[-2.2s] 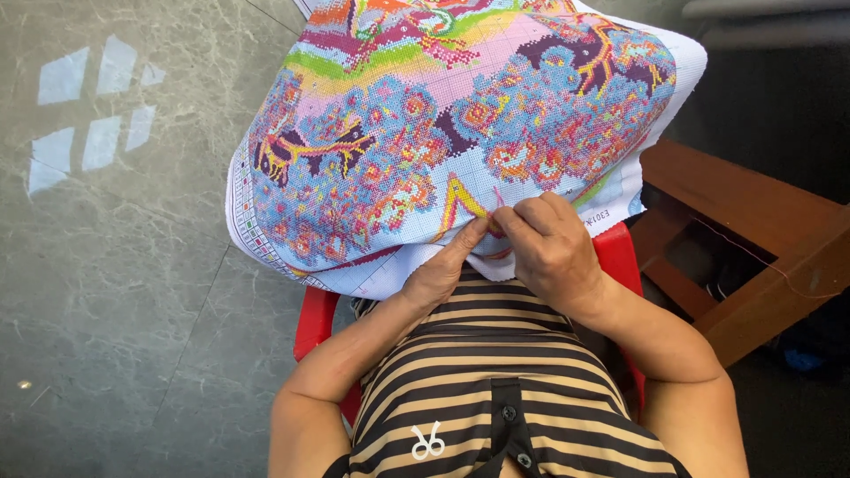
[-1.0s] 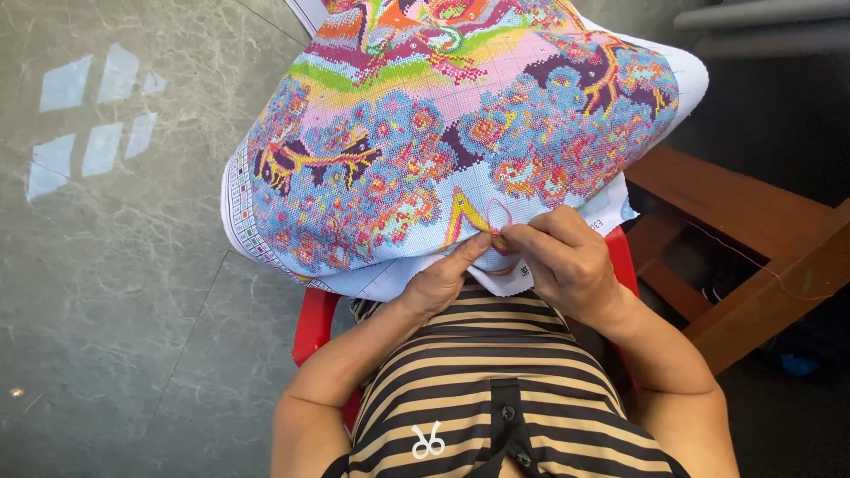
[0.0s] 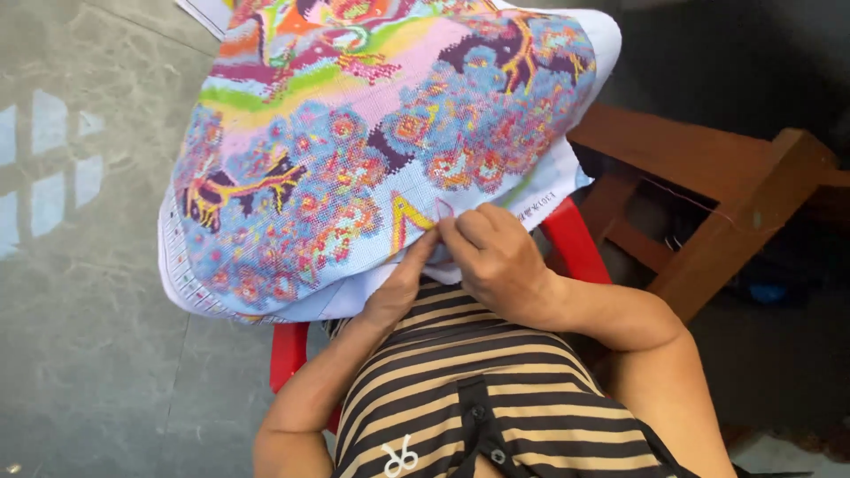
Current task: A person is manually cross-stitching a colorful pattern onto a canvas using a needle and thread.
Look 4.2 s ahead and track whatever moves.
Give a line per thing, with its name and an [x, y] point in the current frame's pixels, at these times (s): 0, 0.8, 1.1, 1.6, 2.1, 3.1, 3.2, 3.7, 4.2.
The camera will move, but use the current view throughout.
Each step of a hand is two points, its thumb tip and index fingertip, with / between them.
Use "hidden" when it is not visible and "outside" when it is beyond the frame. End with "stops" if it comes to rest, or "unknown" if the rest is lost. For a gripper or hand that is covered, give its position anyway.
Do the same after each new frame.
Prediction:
needle with pink thread: [440, 223] [443, 219] [439, 224] [442, 224] [445, 224] [438, 224] [437, 226] [422, 230] [431, 241]
left hand: [432, 242]/[444, 217] [435, 232]/[452, 212] [433, 224]/[441, 194] [430, 220]/[437, 191] [436, 228]/[437, 198] [430, 227]/[438, 197] [433, 228]/[441, 197] [459, 234]/[471, 217] [441, 243]/[464, 222]
right hand: [462, 228]/[444, 228] [455, 213]/[451, 220] [446, 218]/[441, 221] [538, 201]/[531, 204] [462, 213]/[454, 224] [450, 215]/[443, 225] [448, 217]/[441, 225] [429, 231]/[417, 233] [445, 256]/[435, 251]

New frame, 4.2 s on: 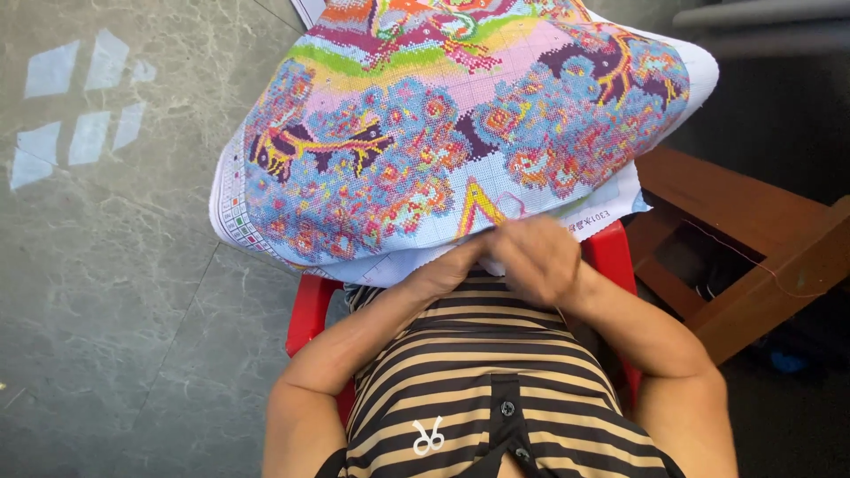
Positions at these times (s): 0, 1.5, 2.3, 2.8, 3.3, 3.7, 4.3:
needle with pink thread: [493, 234] [533, 260] [538, 260] [504, 227] stops
left hand: [491, 241]/[518, 226] [497, 230]/[511, 210] [494, 238]/[509, 219] [494, 231]/[510, 218] [495, 222]/[513, 212] [487, 210]/[505, 205] [506, 226]/[507, 205]
right hand: [506, 250]/[493, 245] [550, 275]/[527, 269] [553, 277]/[543, 275] [517, 230]/[510, 229] [518, 226]/[509, 226] stops

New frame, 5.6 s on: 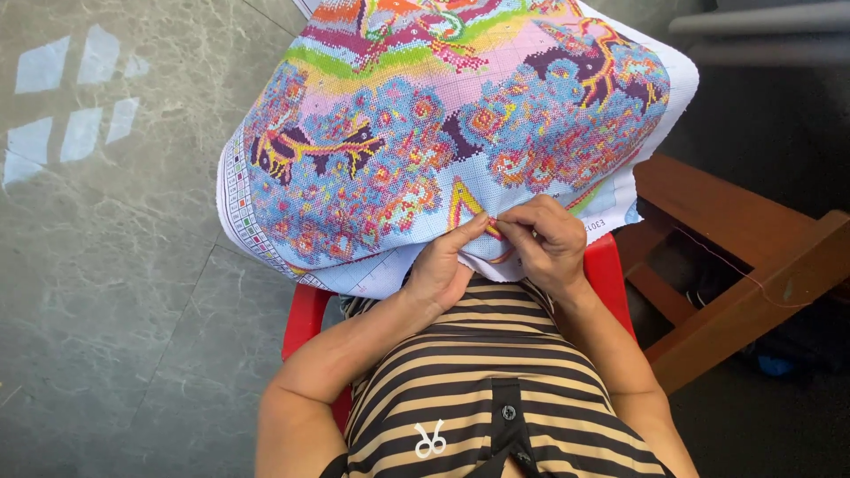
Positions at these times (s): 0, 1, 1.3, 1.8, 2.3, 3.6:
needle with pink thread: [494, 220] [493, 223] [494, 225] [496, 221] [486, 215] [650, 98]
left hand: [485, 207]/[495, 202] [483, 227]/[492, 214] [493, 228]/[502, 208] [495, 219]/[506, 210] [490, 227]/[511, 207] [484, 231]/[490, 210]
right hand: [498, 219]/[498, 222] [498, 221]/[499, 222] [493, 222]/[496, 224] [497, 220]/[497, 217] [496, 206]/[491, 213] [650, 107]/[650, 118]

